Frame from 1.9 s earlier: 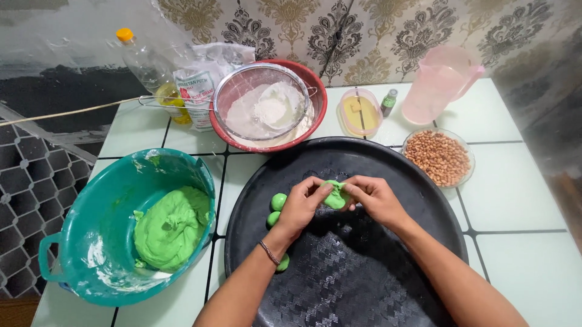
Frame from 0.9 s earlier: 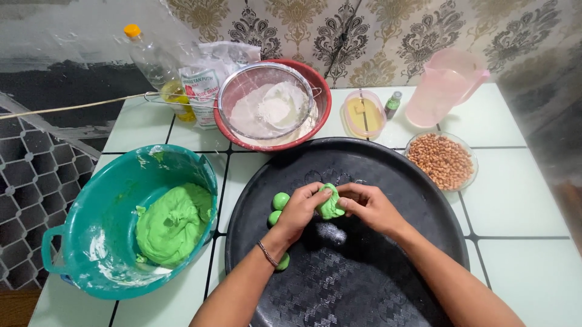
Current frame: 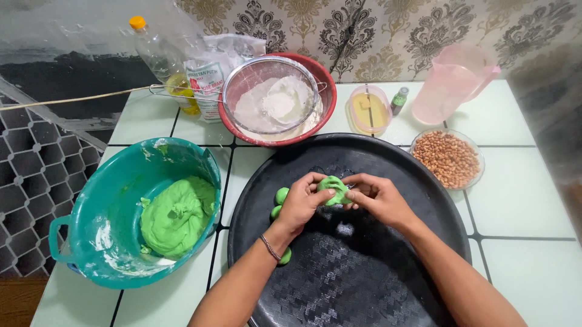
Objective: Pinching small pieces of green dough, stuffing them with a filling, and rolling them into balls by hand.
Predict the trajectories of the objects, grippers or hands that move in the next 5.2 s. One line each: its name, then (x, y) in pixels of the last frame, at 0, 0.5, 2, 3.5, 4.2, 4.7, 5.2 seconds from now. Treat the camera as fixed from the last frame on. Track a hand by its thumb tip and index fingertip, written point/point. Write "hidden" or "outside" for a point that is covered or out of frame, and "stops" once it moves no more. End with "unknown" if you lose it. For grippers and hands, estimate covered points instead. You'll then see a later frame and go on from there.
small piece of green dough: (335, 191) (337, 199) (340, 195) (341, 207) (345, 201) (348, 196) (340, 205)
left hand: (336, 193)/(332, 180) (335, 190)/(339, 183) (339, 195)/(324, 165) (337, 189)/(343, 190) (341, 200)/(342, 190) (334, 193)/(337, 189) (333, 189)/(338, 186)
right hand: (345, 198)/(339, 182) (345, 192)/(335, 183) (349, 188)/(341, 178) (346, 199)/(343, 203) (349, 195)/(346, 185) (363, 183)/(350, 180) (350, 196)/(344, 195)

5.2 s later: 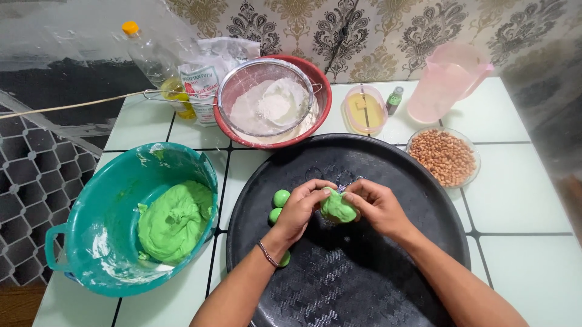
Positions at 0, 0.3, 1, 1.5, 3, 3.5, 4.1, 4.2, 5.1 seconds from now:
small piece of green dough: (337, 206) (337, 207) (337, 208) (336, 204) (337, 191) (347, 202) (339, 198) stops
left hand: (330, 190)/(335, 187) (333, 192)/(337, 192) (338, 196)/(340, 201) (334, 191)/(337, 195) (327, 191)/(331, 178) (344, 203)/(344, 192) (338, 200)/(336, 191) (335, 199)/(333, 191) (341, 200)/(341, 184)
right hand: (347, 197)/(341, 196) (351, 194)/(340, 194) (349, 197)/(334, 180) (347, 195)/(332, 186) (348, 190)/(341, 175) (349, 193)/(347, 174) (348, 195)/(343, 184) (348, 196)/(344, 179) (351, 195)/(347, 177)

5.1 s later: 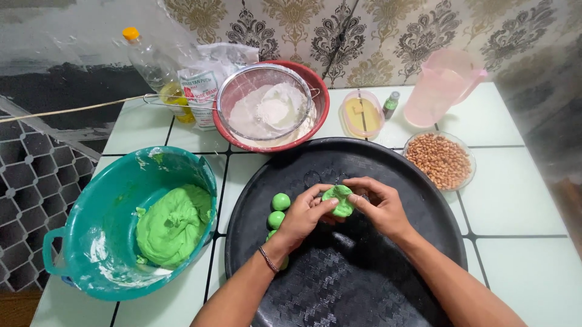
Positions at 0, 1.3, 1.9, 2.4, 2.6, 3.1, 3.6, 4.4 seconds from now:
left hand: (339, 203)/(338, 187) (340, 207)/(340, 199) (340, 201)/(338, 195) (328, 194)/(325, 185) (331, 195)/(330, 186) (334, 201)/(331, 195) (339, 204)/(335, 191) (332, 202)/(334, 191)

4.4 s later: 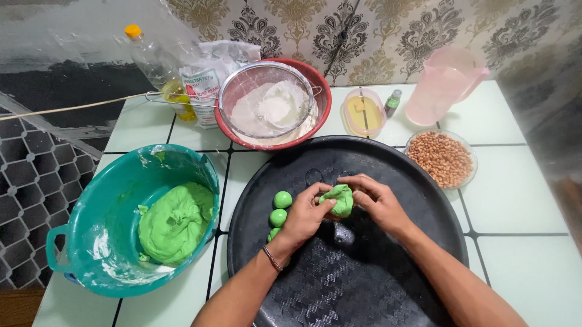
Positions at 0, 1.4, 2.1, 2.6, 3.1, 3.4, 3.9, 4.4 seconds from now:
left hand: (334, 200)/(336, 189) (336, 199)/(336, 183) (327, 188)/(325, 177) (335, 195)/(336, 186) (330, 191)/(334, 196) (334, 186)/(341, 201) (339, 199)/(340, 185) (341, 201)/(340, 186)
right hand: (349, 193)/(339, 181) (345, 202)/(343, 184) (351, 201)/(346, 185) (344, 207)/(340, 179) (346, 211)/(342, 189) (340, 215)/(336, 187) (343, 207)/(343, 182) (355, 192)/(342, 178)

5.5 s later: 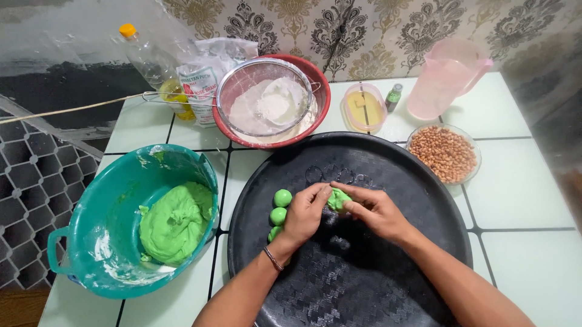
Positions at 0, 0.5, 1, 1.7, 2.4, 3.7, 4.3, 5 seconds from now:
left hand: (329, 188)/(339, 187) (332, 198)/(344, 178) (338, 195)/(337, 173) (343, 204)/(342, 179) (335, 196)/(335, 185) (341, 197)/(339, 183) stops
right hand: (344, 203)/(332, 184) (346, 194)/(337, 178) (348, 192)/(339, 177) (348, 197)/(345, 172) (344, 200)/(341, 185) (341, 204)/(341, 179) (349, 197)/(344, 184) (346, 201)/(341, 183)

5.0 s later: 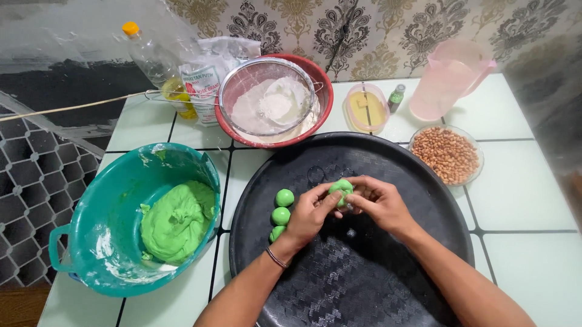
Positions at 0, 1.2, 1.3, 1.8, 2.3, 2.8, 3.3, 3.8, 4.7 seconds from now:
left hand: (342, 196)/(343, 183) (343, 197)/(345, 194) (340, 195)/(343, 194) (340, 192)/(339, 187) (333, 187)/(335, 187) (336, 188)/(337, 188) (338, 195)/(337, 191) (338, 194)/(337, 191) (335, 194)/(329, 178)
right hand: (349, 201)/(343, 182) (350, 193)/(339, 189) (350, 193)/(337, 187) (351, 191)/(340, 181) (347, 196)/(336, 194) (349, 193)/(335, 185) stops

